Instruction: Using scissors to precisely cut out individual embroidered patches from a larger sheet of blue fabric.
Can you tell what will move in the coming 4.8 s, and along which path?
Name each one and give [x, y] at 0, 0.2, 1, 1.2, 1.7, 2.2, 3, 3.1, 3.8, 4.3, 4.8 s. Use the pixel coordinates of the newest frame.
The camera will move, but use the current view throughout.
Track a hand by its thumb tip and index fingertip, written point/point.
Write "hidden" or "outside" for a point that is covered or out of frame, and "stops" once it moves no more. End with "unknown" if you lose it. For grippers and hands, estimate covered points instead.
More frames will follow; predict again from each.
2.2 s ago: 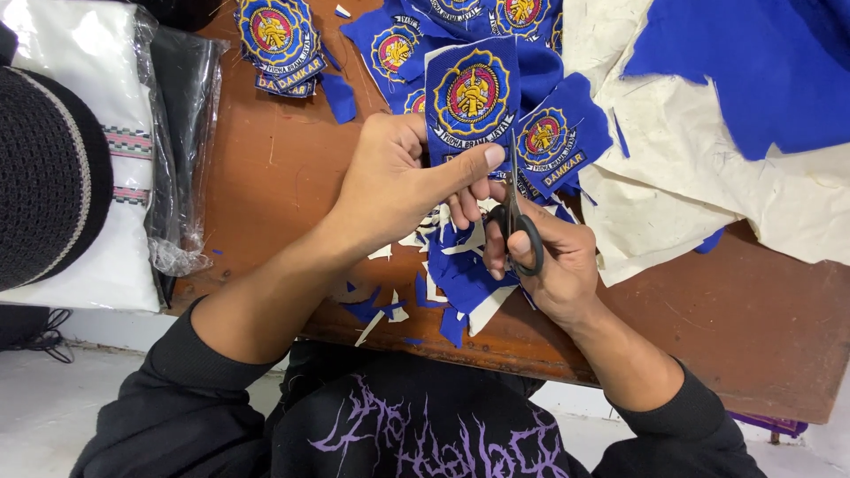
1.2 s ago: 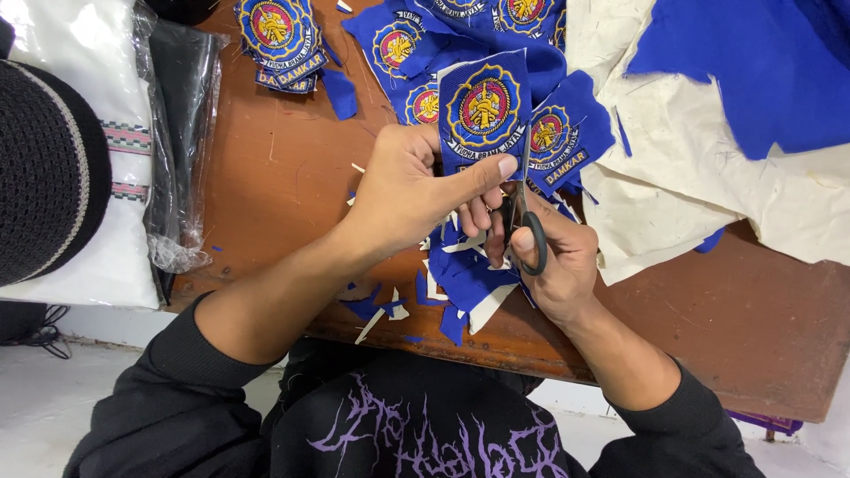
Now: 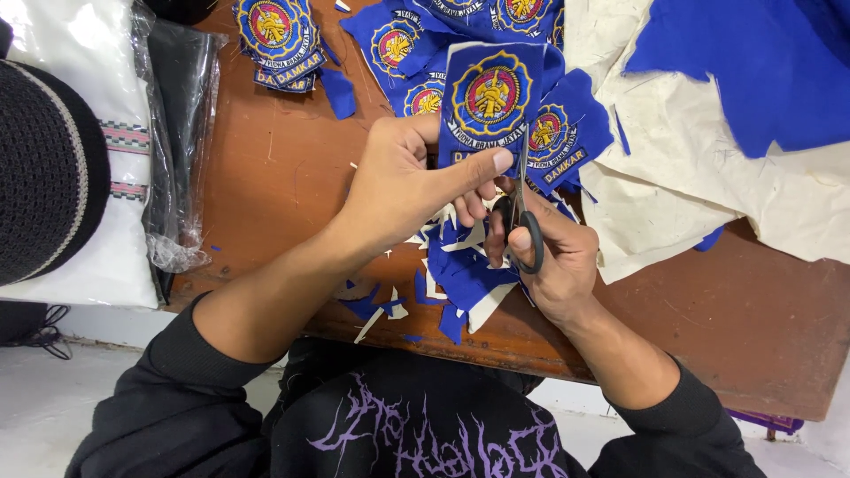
blue embroidered DAMKAR patch: [490, 106] [505, 90] [527, 106] [523, 93] [540, 103] [544, 116] [542, 115] [543, 116] [540, 119] [542, 122] [546, 122]
left hand: [507, 158]/[486, 180] [503, 149]/[478, 168] [493, 127]/[454, 153] [499, 148]/[495, 124] [496, 140]/[489, 125] [495, 148]/[503, 121] [500, 152]/[508, 134] [501, 152]/[509, 138] [501, 155]/[508, 141] [502, 161]/[506, 140] [503, 158]/[515, 140]
right hand: [513, 236]/[498, 184] [513, 236]/[501, 180] [496, 240]/[493, 181] [503, 237]/[499, 175] [499, 239]/[492, 175] [500, 249]/[496, 180] [511, 247]/[487, 207] [511, 247]/[492, 183] [512, 243]/[488, 192] [516, 244]/[492, 201] [521, 245]/[498, 239]

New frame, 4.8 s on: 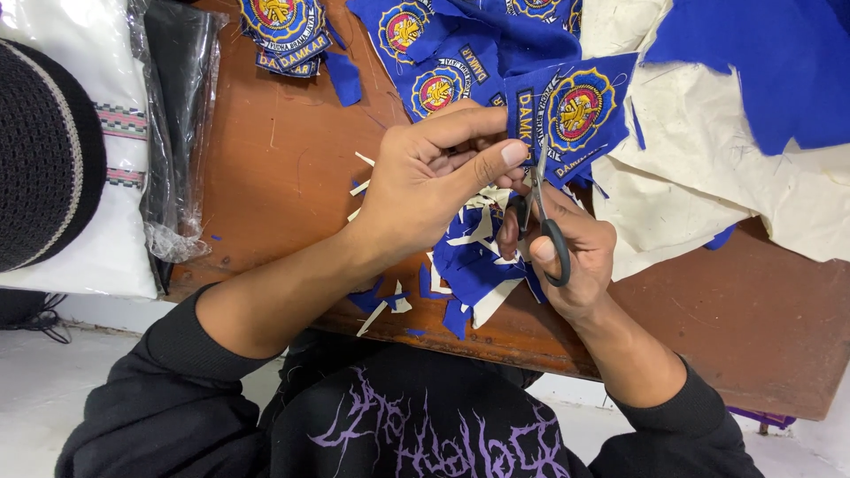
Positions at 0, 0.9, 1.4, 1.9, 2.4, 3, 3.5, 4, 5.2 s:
left hand: [519, 152]/[531, 133] [518, 149]/[529, 126] [517, 150]/[528, 127] [518, 150]/[526, 137] [518, 150]/[520, 151] [519, 151]/[518, 166] [515, 153]/[517, 158] stops
right hand: [533, 243]/[508, 236] [529, 242]/[500, 207] [527, 245]/[501, 195] [525, 244]/[497, 198] [524, 242]/[508, 246] [524, 242]/[501, 190] [525, 245]/[506, 186] [525, 244]/[503, 195] [517, 244]/[504, 185]

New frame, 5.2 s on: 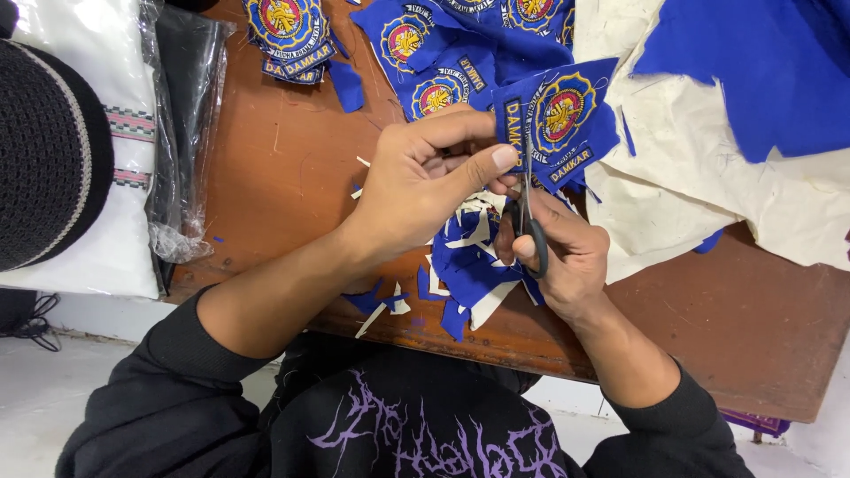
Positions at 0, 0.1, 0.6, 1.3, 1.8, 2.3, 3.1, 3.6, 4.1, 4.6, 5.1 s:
blue embroidered DAMKAR patch: [550, 118] [539, 121] [531, 114] [533, 124] [523, 123] [515, 135] [514, 138] [519, 144] [506, 144] [503, 144] [508, 154]
black-handled scissors: [526, 207] [519, 209] [508, 208] [546, 206] [545, 213] [534, 215] [539, 217] [543, 219] [537, 217] stops
left hand: [512, 156]/[513, 157] [499, 141]/[465, 175] [490, 109]/[488, 97] [511, 150]/[486, 132] [521, 168]/[468, 175] [513, 177]/[514, 168] [524, 176]/[523, 170] [523, 175]/[518, 183] [523, 177]/[505, 198] [523, 175]/[496, 207] [518, 184]/[495, 196]
right hand: [515, 243]/[502, 187] [506, 245]/[499, 188] [496, 236]/[505, 180] [554, 229]/[506, 185] [545, 234]/[505, 215] [536, 239]/[495, 237] [549, 241]/[524, 250] [548, 243]/[502, 245] [539, 246]/[506, 248] [541, 246]/[514, 253] [542, 251]/[532, 263]

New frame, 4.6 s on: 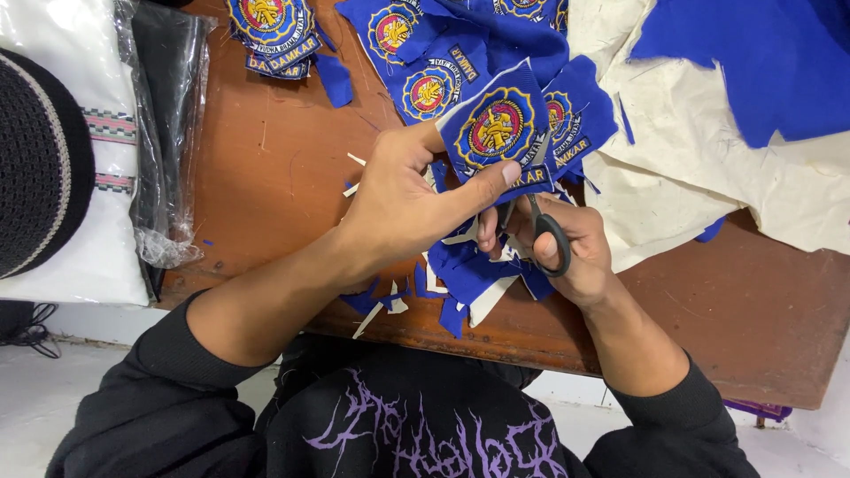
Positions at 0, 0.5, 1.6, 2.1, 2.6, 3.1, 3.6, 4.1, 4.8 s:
blue embroidered DAMKAR patch: [497, 135] [502, 146] [496, 160] [495, 163] [486, 170] [479, 176] [482, 178] stops
left hand: [518, 168]/[491, 202] [513, 177]/[490, 190] [521, 187]/[495, 202] [524, 187]/[496, 202] [514, 173]/[500, 180] [515, 166]/[498, 192] [513, 168]/[503, 184] [506, 167]/[494, 195] [501, 170]/[487, 194]
right hand: [539, 241]/[512, 248] [540, 246]/[530, 258] [537, 248]/[495, 237] [538, 248]/[492, 238] [531, 252]/[489, 243] [522, 251]/[484, 251] [526, 252]/[490, 250] [521, 251]/[489, 252] [518, 250]/[494, 254]

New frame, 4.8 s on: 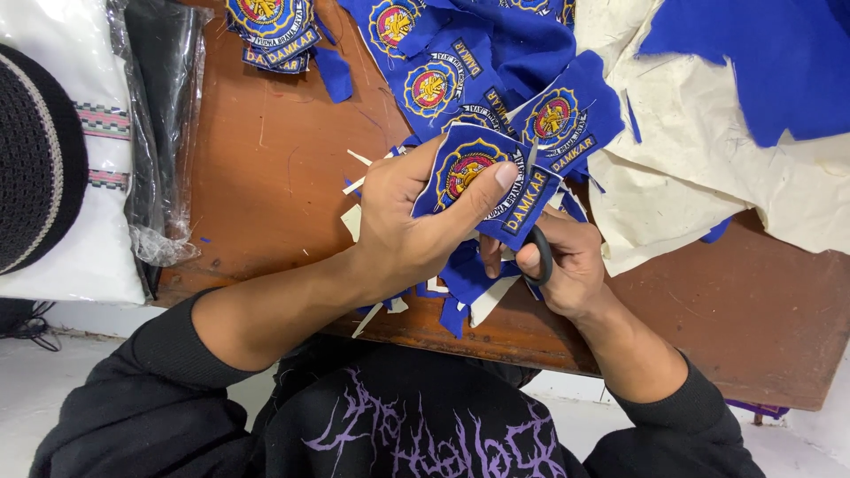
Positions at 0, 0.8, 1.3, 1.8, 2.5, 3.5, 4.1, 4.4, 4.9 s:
left hand: [505, 171]/[491, 195] [504, 171]/[485, 192] [504, 165]/[468, 192] [497, 157]/[448, 195] [496, 157]/[450, 198] [506, 163]/[497, 185] [504, 164]/[495, 185] [504, 165]/[482, 193] [505, 165]/[481, 197]
right hand: [522, 253]/[497, 256] [519, 257]/[501, 267] [517, 261]/[499, 263] [512, 256]/[487, 237] [514, 254]/[493, 252] [518, 253]/[514, 265] [517, 254]/[498, 254] [517, 256]/[500, 259] [518, 256]/[506, 263]

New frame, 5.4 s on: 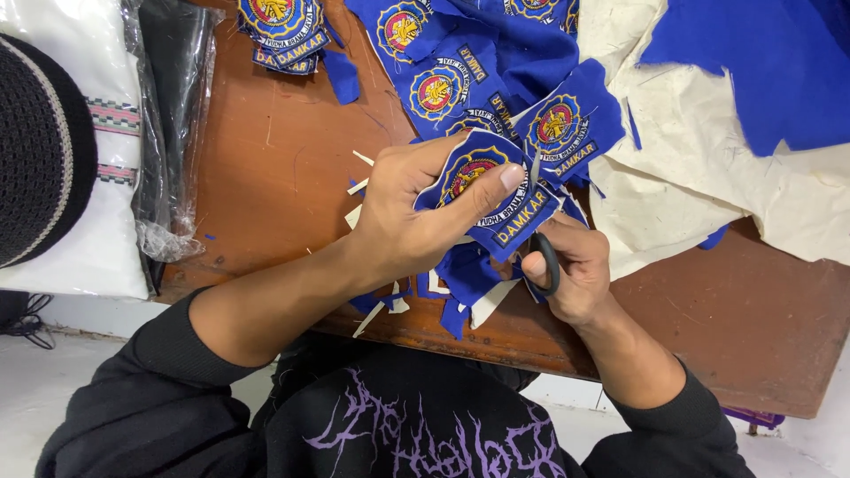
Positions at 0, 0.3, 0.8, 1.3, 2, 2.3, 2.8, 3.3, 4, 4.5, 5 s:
blue embroidered DAMKAR patch: [486, 190] [485, 190] [479, 189] [479, 176] [480, 179] [475, 174] [479, 174] [479, 175] [482, 179] stops
left hand: [516, 170]/[473, 204] [513, 170]/[481, 205] [513, 172]/[456, 203] [514, 167]/[501, 173] [511, 166]/[498, 182] [511, 162]/[505, 166] [513, 158]/[507, 162] [513, 161]/[502, 170] [513, 167]/[500, 178] [515, 164]/[501, 181] [514, 165]/[507, 174]
right hand: [525, 262]/[512, 269] [521, 259]/[511, 272] [522, 260]/[526, 275] [522, 256]/[517, 266] [518, 254]/[509, 259] [519, 252]/[508, 262] [523, 255]/[504, 259] [523, 253]/[498, 248] [524, 252]/[501, 257] [524, 255]/[498, 258] [524, 254]/[487, 251]

